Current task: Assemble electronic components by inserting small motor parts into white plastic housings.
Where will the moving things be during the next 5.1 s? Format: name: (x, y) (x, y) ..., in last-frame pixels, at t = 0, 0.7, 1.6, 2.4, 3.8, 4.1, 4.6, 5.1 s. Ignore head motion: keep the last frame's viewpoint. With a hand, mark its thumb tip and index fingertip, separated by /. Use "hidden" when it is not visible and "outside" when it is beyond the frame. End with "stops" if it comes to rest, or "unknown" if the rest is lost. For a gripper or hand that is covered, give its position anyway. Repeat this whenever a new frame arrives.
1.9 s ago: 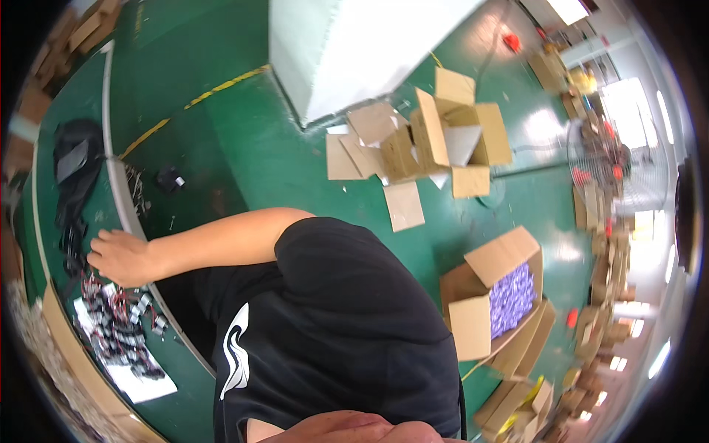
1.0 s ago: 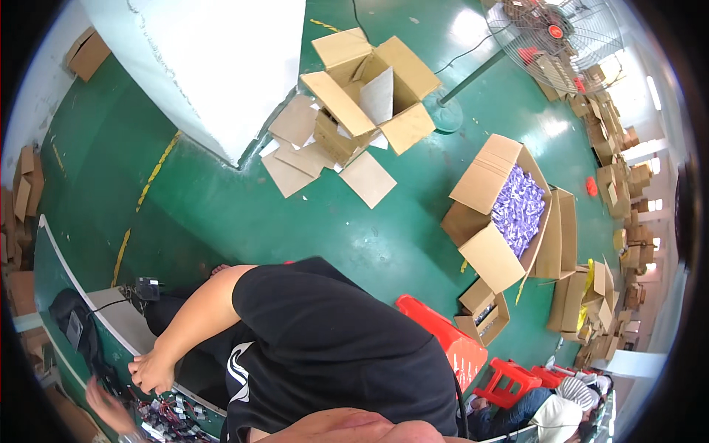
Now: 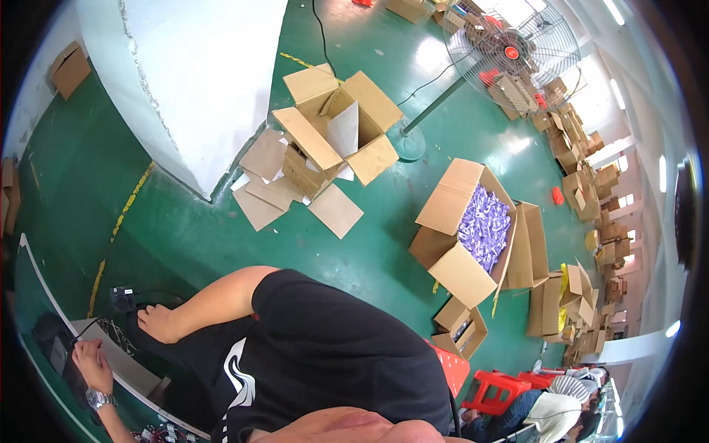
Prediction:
left hand: (98, 353)/(96, 344) (96, 349)/(100, 344) (100, 357)/(102, 352) (104, 363)/(103, 349) (107, 368)/(104, 366) (106, 368)/(102, 365) (106, 351)/(103, 353) (98, 341)/(99, 344)
right hand: (160, 336)/(141, 321) (172, 370)/(176, 357) (398, 397)/(425, 376) (268, 269)/(311, 276) (149, 335)/(129, 309) (152, 336)/(129, 309) (170, 340)/(141, 320) (179, 342)/(158, 334)

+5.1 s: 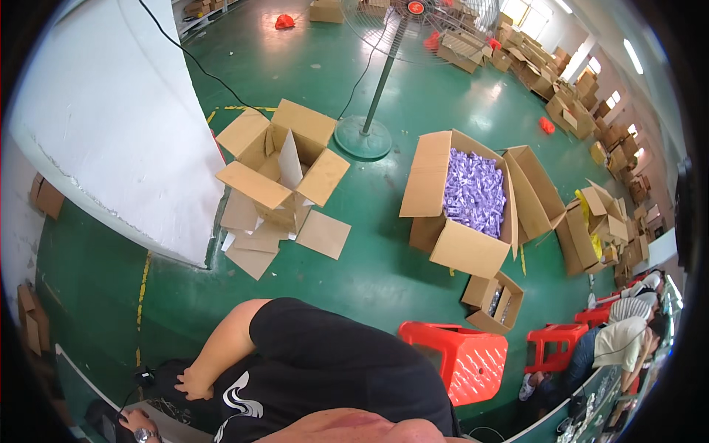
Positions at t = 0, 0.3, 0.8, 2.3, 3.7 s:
left hand: (144, 416)/(146, 419) (141, 415)/(143, 416) (143, 417)/(142, 417) (173, 439)/(166, 436) (161, 436)/(162, 434)
right hand: (209, 399)/(190, 397) (211, 402)/(199, 399) (218, 407)/(203, 405) (197, 405)/(170, 395) (179, 395)/(160, 379)

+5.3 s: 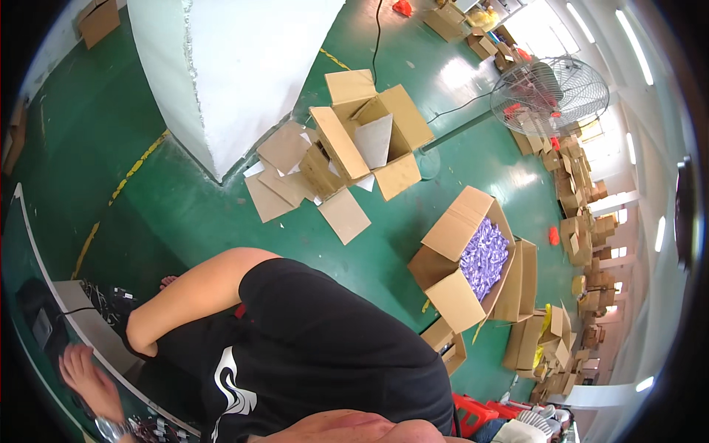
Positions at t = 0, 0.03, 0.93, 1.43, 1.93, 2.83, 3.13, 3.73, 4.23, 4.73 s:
left hand: (92, 381)/(85, 361) (94, 394)/(84, 374) (94, 377)/(95, 379) (91, 377)/(91, 372) (105, 426)/(107, 422) (92, 404)/(97, 403) (83, 379)/(89, 389) (92, 402)/(96, 404) outside outside
right hand: (150, 357)/(144, 349) (147, 360)/(144, 352) (106, 380)/(108, 374) (100, 382)/(102, 376) (118, 410)/(111, 400) (137, 413)/(125, 402) (141, 411)/(126, 404) (128, 410)/(112, 404) (102, 413)/(95, 411) outside

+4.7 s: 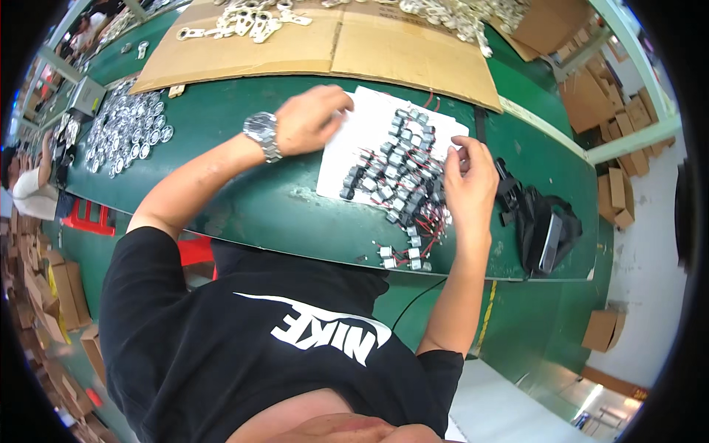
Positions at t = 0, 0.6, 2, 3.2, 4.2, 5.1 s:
white plastic housing: hidden hidden hidden hidden (383, 29) (371, 74)
small motor with wires: hidden hidden (409, 110) hidden (427, 98) hidden
left hand: (341, 116)/(347, 109) (382, 288)/(404, 272) (392, 120)/(394, 110) (407, 29)/(404, 22) (376, 36)/(386, 33) (363, 70)/(383, 74)
right hand: (455, 153)/(457, 143) (458, 116)/(456, 110) (416, 99)/(411, 96) (402, 92)/(402, 91) (416, 87)/(416, 88) (401, 97)/(400, 93)

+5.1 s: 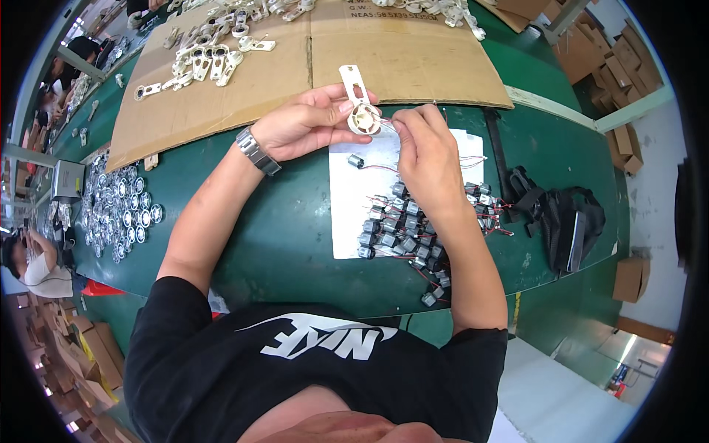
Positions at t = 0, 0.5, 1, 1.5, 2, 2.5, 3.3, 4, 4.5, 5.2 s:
white plastic housing: (359, 103) (360, 108) (371, 109) (391, 118) (388, 119) (385, 106) (380, 97) (388, 119) (366, 110) (368, 113)
small motor with wires: hidden hidden (404, 132) (418, 133) (409, 132) (402, 118) (396, 116) (397, 142) (376, 130) (380, 135)
left hand: (348, 103)/(372, 98) (350, 111)/(375, 103) (369, 125)/(383, 98) (388, 134)/(394, 118) (385, 136)/(386, 108) (384, 123)/(387, 95) (382, 119)/(383, 93) (384, 142)/(395, 115) (362, 120)/(374, 94) (368, 131)/(380, 102)
right hand: (402, 126)/(399, 120) (404, 129)/(397, 118) (396, 129)/(394, 120) (405, 135)/(405, 118) (410, 135)/(407, 121) (406, 123)/(408, 104) (400, 127)/(400, 109) (399, 141)/(387, 124) (383, 127)/(367, 113) (377, 131)/(365, 120)

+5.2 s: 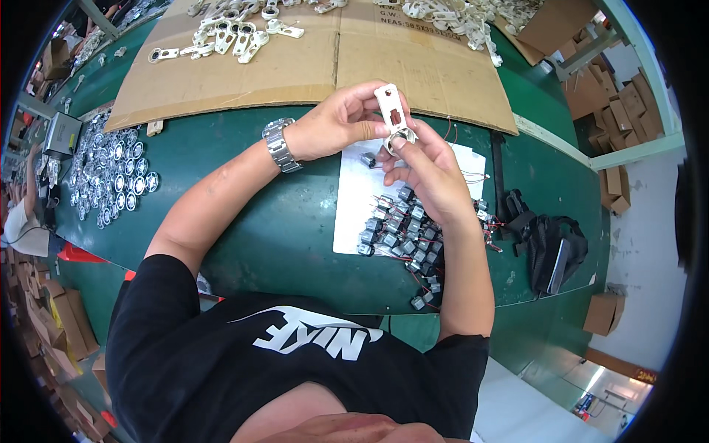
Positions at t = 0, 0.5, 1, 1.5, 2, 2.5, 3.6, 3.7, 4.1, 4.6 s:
white plastic housing: (393, 117) (394, 102) (363, 51) (344, 25) (333, 10) outside hidden hidden hidden hidden
small motor with wires: (400, 140) (405, 120) hidden hidden hidden hidden hidden hidden hidden hidden
small motor with wires: (369, 159) (369, 159) (369, 165) (371, 161) (373, 157) (375, 153) (372, 158) (364, 156) (368, 152) (386, 142)
left hand: (392, 134)/(406, 109) (398, 120)/(410, 100) (292, 10)/outside (351, 7)/outside (330, 23)/(339, 10) outside (414, 29)/(415, 21) (408, 17)/(407, 9) (383, 17)/(386, 4) (358, 55)/(365, 54)
right hand: (399, 136)/(386, 123) (418, 126)/(397, 117) (373, 173)/(370, 160) (373, 176)/(377, 160) (375, 172)/(376, 159) (364, 162)/(377, 151) (366, 166)/(378, 158) (358, 167)/(370, 159) (366, 161)/(372, 153) (377, 147)/(386, 135)

